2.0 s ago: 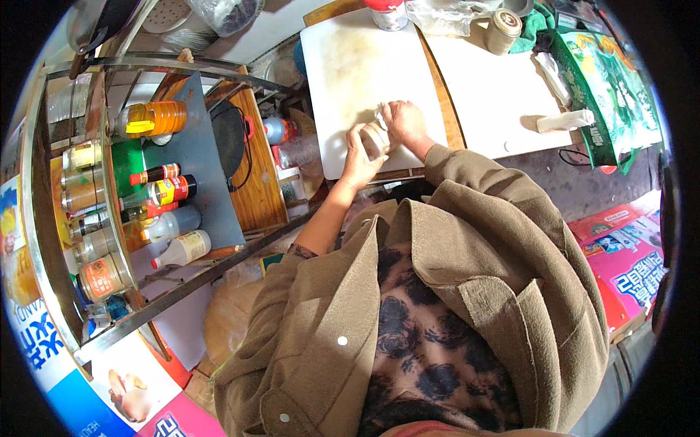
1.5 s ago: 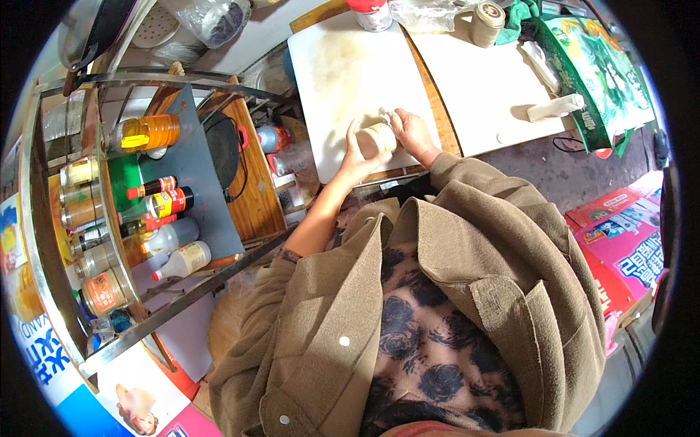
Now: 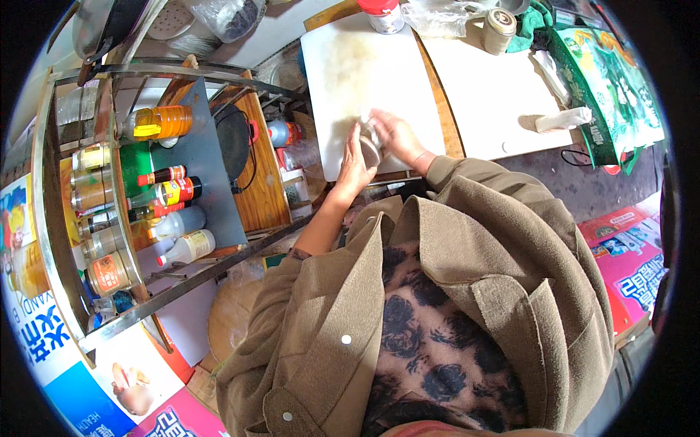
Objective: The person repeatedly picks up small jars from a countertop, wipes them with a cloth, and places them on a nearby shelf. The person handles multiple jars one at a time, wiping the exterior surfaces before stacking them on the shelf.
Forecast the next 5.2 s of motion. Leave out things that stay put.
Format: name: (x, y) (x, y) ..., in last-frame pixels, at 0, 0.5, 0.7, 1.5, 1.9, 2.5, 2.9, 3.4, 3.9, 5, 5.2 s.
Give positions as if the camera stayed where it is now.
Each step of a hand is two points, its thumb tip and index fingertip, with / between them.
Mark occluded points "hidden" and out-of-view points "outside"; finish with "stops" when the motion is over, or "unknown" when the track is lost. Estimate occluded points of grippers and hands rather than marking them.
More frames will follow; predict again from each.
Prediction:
small jar of beige powder: (370, 147) (378, 138) (368, 152) (384, 144) (372, 146) (361, 138) (355, 124) (262, 77) (95, 176) (103, 168) (102, 170)
crumpled white wiping cloth: (372, 128) (390, 118) (361, 136) (392, 119) (403, 120) (383, 123) (377, 104) (402, 118) (420, 116) (434, 127) (428, 133)
left hand: (378, 163)/(356, 124) (381, 161)/(358, 127) (375, 164)/(358, 129) (385, 164)/(364, 119) (375, 164)/(353, 136) (347, 137)/(350, 124) (355, 126)/(331, 113) (236, 99)/(202, 73) (80, 171)/(70, 194) (99, 177)/(84, 179) (95, 167)/(84, 164)
right hand: (379, 121)/(376, 113) (388, 115)/(387, 111) (371, 129)/(366, 119) (387, 115)/(387, 115) (401, 108)/(401, 111) (378, 110)/(364, 114) (383, 109)/(373, 117) (405, 93)/(390, 98) (426, 102)/(417, 109) (438, 118)/(430, 121) (435, 117)/(428, 121)

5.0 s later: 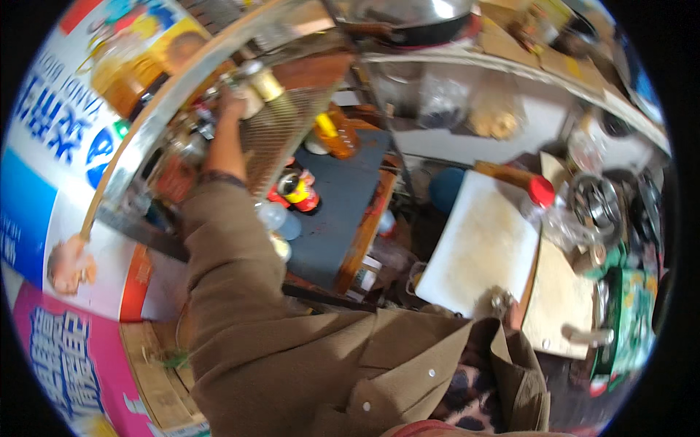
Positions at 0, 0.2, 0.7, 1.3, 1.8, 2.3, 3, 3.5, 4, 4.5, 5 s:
small jar of beige powder: (245, 101) (247, 101) (254, 101) (267, 103) stops
glass jar of brown spice: (591, 259) (591, 259) (590, 259) (545, 272) (515, 284) (515, 284) (515, 284) (515, 284) (506, 283) (503, 285) (509, 282)
crumpled white wiping cloth: (502, 303) (497, 305) (568, 272) (531, 291) (533, 304) (532, 309) (523, 300) (542, 320) (514, 280) (515, 286) (526, 305)
left hand: (239, 102)/(225, 87) (243, 91)/(235, 77) (385, 53)/(389, 35) (452, 281)/(458, 265) (492, 303)/(500, 280) (526, 289)/(522, 287) (521, 272)/(524, 275) (512, 318)/(514, 318) (511, 301)/(510, 266) (510, 298)/(508, 268) (506, 302)/(509, 262)
right hand: (510, 298)/(502, 297) (511, 296)/(502, 296) (573, 264)/(596, 269) (533, 278)/(549, 259) (545, 285)/(542, 285) (542, 316)/(541, 295) (560, 310)/(555, 305) (546, 319)/(550, 309) (517, 292)/(514, 279) (517, 300)/(512, 289) (530, 310)/(530, 296)

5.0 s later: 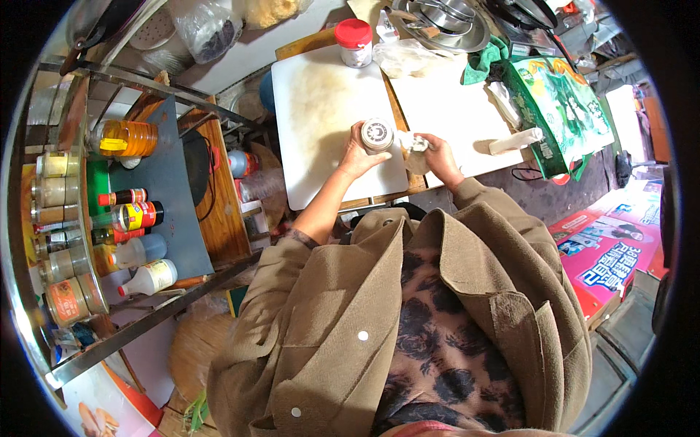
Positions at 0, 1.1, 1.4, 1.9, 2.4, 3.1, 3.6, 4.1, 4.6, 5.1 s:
glass jar of brown spice: (376, 138) (345, 151) (355, 151) (347, 152) (360, 149) (359, 147) (349, 161) (356, 155) (357, 154) (372, 161)
crumpled white wiping cloth: (413, 146) (360, 144) (338, 157) (369, 148) (342, 167) (343, 154) (365, 154) (353, 162) (379, 150) (390, 151)
left hand: (388, 158)/(362, 119) (345, 171)/(332, 137) (333, 176)/(330, 147) (340, 169)/(325, 141) (340, 177)/(337, 152) (348, 171)/(328, 142) (344, 179)/(335, 149) (351, 176)/(334, 150) (350, 177)/(339, 146) (366, 180)/(357, 148)
right hand: (423, 149)/(412, 136) (371, 147)/(360, 131) (352, 153)/(340, 143) (367, 150)/(361, 138) (358, 151)/(346, 141) (356, 162)/(343, 148) (365, 153)/(354, 138) (362, 158)/(351, 147) (380, 148)/(374, 135) (389, 141)/(380, 138)

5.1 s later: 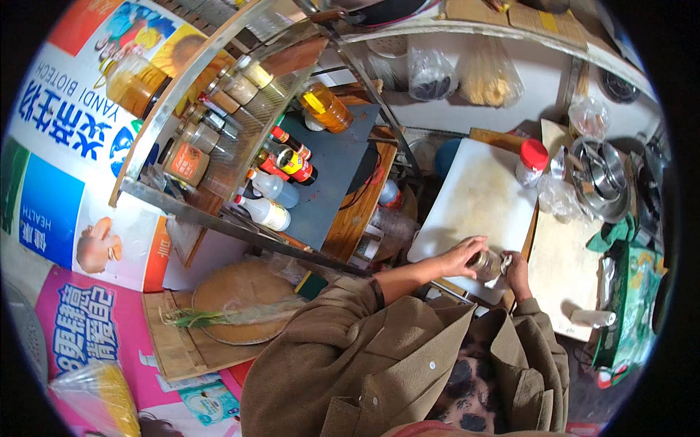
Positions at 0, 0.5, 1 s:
glass jar of brown spice: (488, 264) (468, 220) (471, 230)
crumpled white wiping cloth: (504, 267) (523, 257) (506, 231)
left hand: (474, 276)/(485, 247) (441, 215)/(457, 219) (449, 213)/(468, 217)
right hand: (508, 259)/(504, 252) (534, 252)/(533, 237) (506, 228)/(502, 208)

